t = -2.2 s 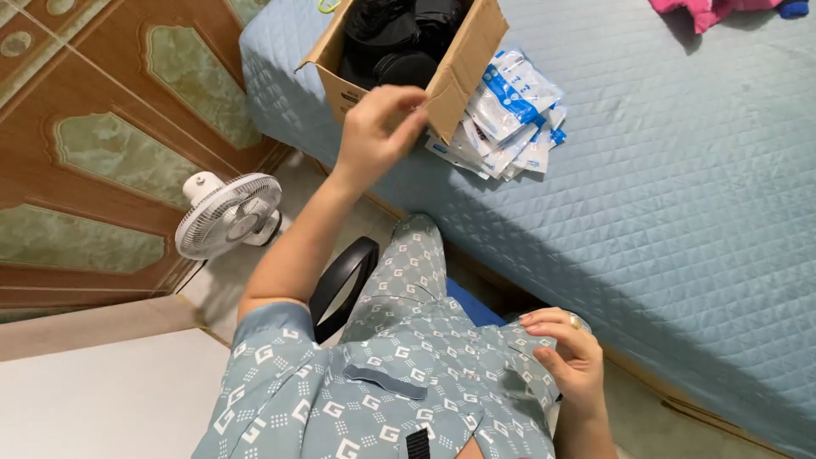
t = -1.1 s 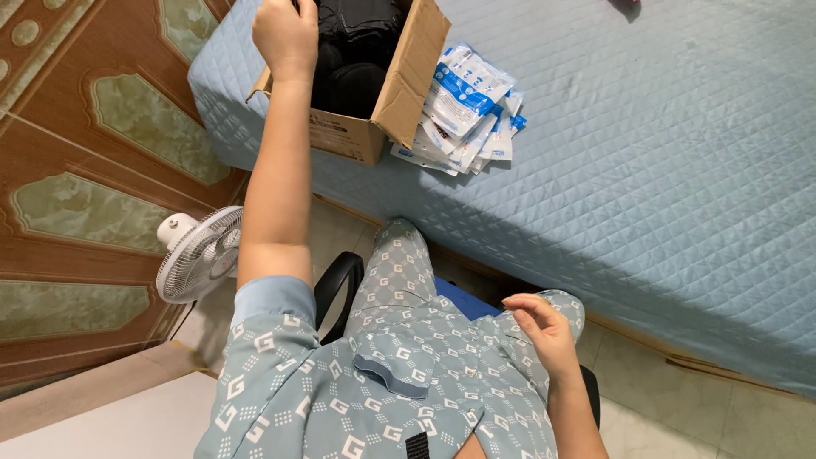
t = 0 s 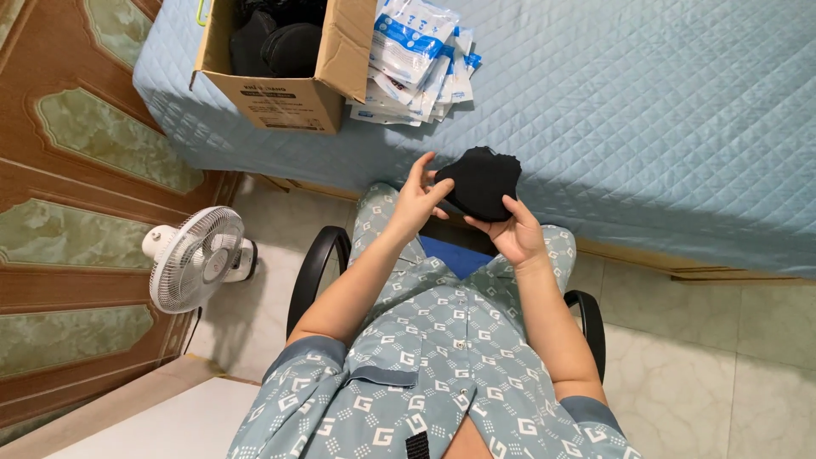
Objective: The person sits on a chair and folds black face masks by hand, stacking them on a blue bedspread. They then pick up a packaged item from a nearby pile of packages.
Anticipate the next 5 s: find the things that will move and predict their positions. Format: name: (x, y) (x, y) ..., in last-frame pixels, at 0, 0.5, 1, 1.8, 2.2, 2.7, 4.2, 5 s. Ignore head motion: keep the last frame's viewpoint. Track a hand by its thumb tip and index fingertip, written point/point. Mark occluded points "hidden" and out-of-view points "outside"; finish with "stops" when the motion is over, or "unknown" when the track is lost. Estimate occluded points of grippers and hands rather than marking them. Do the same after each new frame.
stack of black face masks: (481, 182) (450, 201) (488, 212) (518, 169) (572, 126) (571, 112) (578, 110) (570, 119)
black face mask: hidden hidden hidden hidden hidden hidden (564, 66) (594, 34)
left hand: (449, 179)/(430, 155) (438, 203)/(427, 195) (472, 202)/(465, 187) (494, 173)/(482, 141) (537, 140)/(527, 108) (540, 121)/(531, 96) (496, 114)/(497, 101) (539, 126)/(535, 104)
right hand: (507, 198)/(496, 178) (497, 216)/(478, 204) (515, 203)/(484, 200) (539, 165)/(515, 160) (576, 131)/(560, 125) (573, 121)/(564, 110) (577, 123)/(569, 117) (566, 134)/(568, 118)

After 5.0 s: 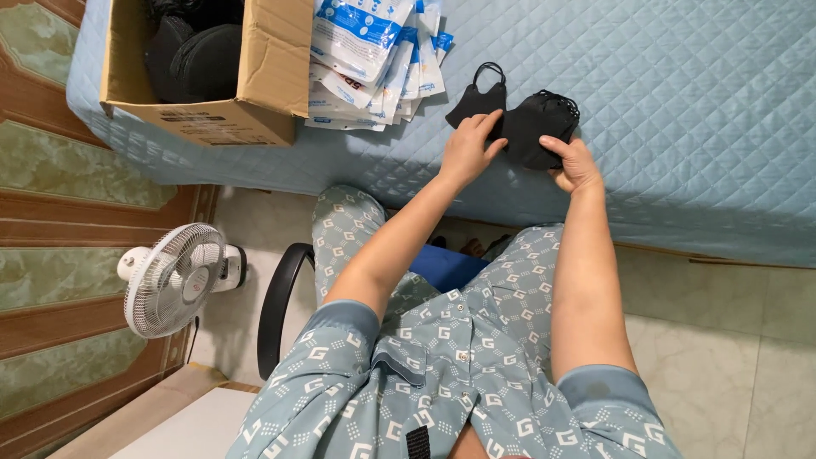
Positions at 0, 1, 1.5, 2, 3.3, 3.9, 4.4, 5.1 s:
stack of black face masks: (539, 130) (537, 133) (555, 130) (557, 132) (552, 135) (548, 136) (538, 133) (529, 134)
black face mask: hidden (523, 117) (492, 96) (488, 118) hidden hidden hidden hidden
left hand: (505, 138)/(500, 110) (500, 132)/(494, 128) (463, 107)/(458, 105) (459, 120)/(461, 110) (466, 127)/(467, 108) (463, 124)/(460, 106) (459, 122)/(457, 106) (456, 120)/(456, 105)
right hand: (540, 140)/(544, 119) (537, 139)/(542, 124) (559, 137)/(563, 124) (570, 138)/(565, 126) (557, 143)/(558, 125) (553, 144)/(553, 126) (544, 141)/(544, 122) (538, 141)/(537, 124)

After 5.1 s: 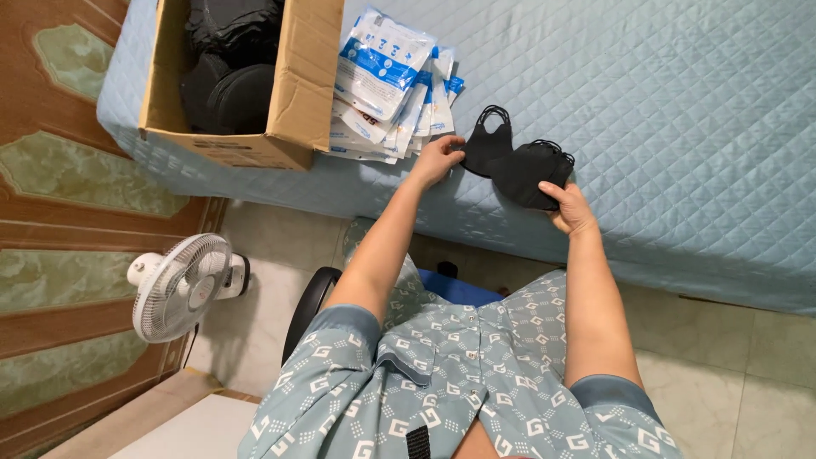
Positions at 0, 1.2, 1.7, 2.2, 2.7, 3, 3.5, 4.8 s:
black face mask: hidden hidden (507, 174) (480, 145) (481, 146) (485, 146) (486, 137) hidden
left hand: (464, 157)/(465, 142) (496, 170)/(497, 159) (487, 169)/(488, 162) (460, 145)/(458, 137) (463, 145)/(462, 131) (468, 146)/(466, 135) (506, 175)/(503, 154) (454, 138)/(454, 132)

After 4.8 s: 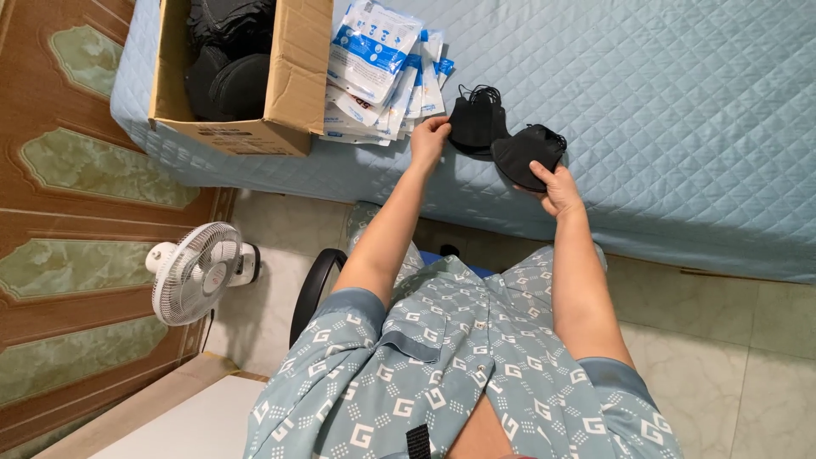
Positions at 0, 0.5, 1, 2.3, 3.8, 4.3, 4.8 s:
left hand: (450, 125)/(450, 119) (452, 136)/(452, 125) (478, 133)/(473, 122) (534, 447)/(510, 431) (503, 164)/(496, 143) (497, 166)/(497, 147) (496, 155)/(493, 152)

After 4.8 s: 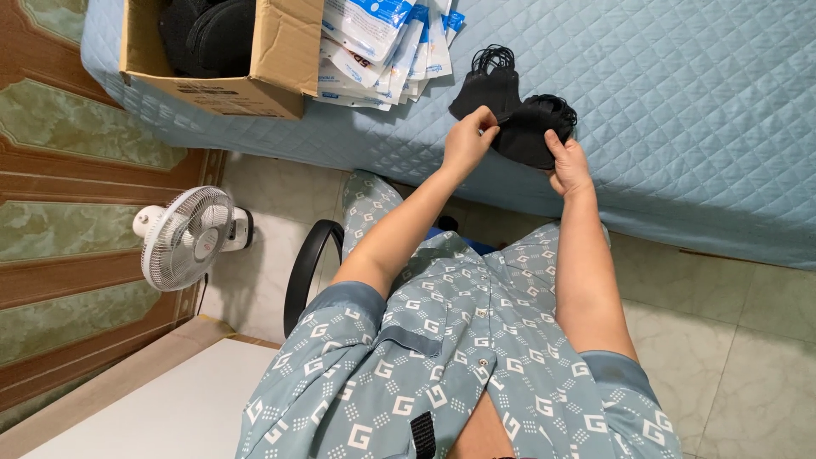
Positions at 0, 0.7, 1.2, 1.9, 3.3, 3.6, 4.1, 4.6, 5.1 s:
stack of black face masks: (534, 133) (537, 134) (544, 126) (541, 129) (561, 129) (551, 127) (557, 132) stops
black face mask: (520, 119) (509, 97) (483, 93) (497, 97) (506, 94) (506, 94) hidden hidden hidden
black face mask: hidden hidden hidden hidden hidden hidden (554, 121) (503, 95) (503, 108)
left hand: (498, 130)/(495, 126) (479, 89)/(481, 87) (451, 89)/(450, 81) (484, 108)/(475, 69) (529, 134)/(529, 108) (518, 129)/(517, 108) (512, 109)/(514, 103) (465, 94)/(467, 93) (468, 105)/(471, 102)
right hand: (544, 128)/(542, 125) (547, 130)/(541, 124) (556, 124)/(549, 121) (551, 126)/(546, 123) (568, 129)/(563, 127) (566, 133)/(564, 128) (565, 128)/(560, 125) (566, 127)/(561, 122) (576, 128)/(566, 124)

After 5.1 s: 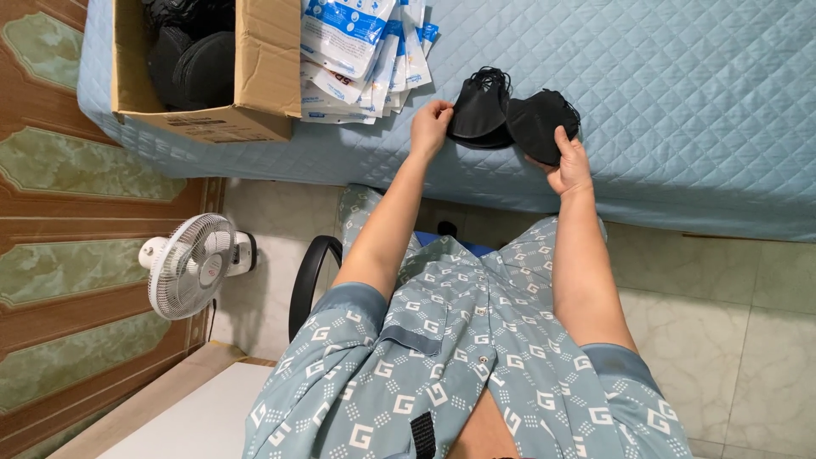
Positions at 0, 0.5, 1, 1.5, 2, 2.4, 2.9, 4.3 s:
black face mask: hidden hidden hidden hidden hidden hidden (520, 111) (484, 124)
left hand: (451, 110)/(454, 107) (458, 117)/(453, 108) (471, 115)/(473, 106) (510, 132)/(500, 93) (507, 133)/(504, 101) (507, 132)/(497, 97) (501, 128)/(499, 120) (458, 129)/(460, 110)

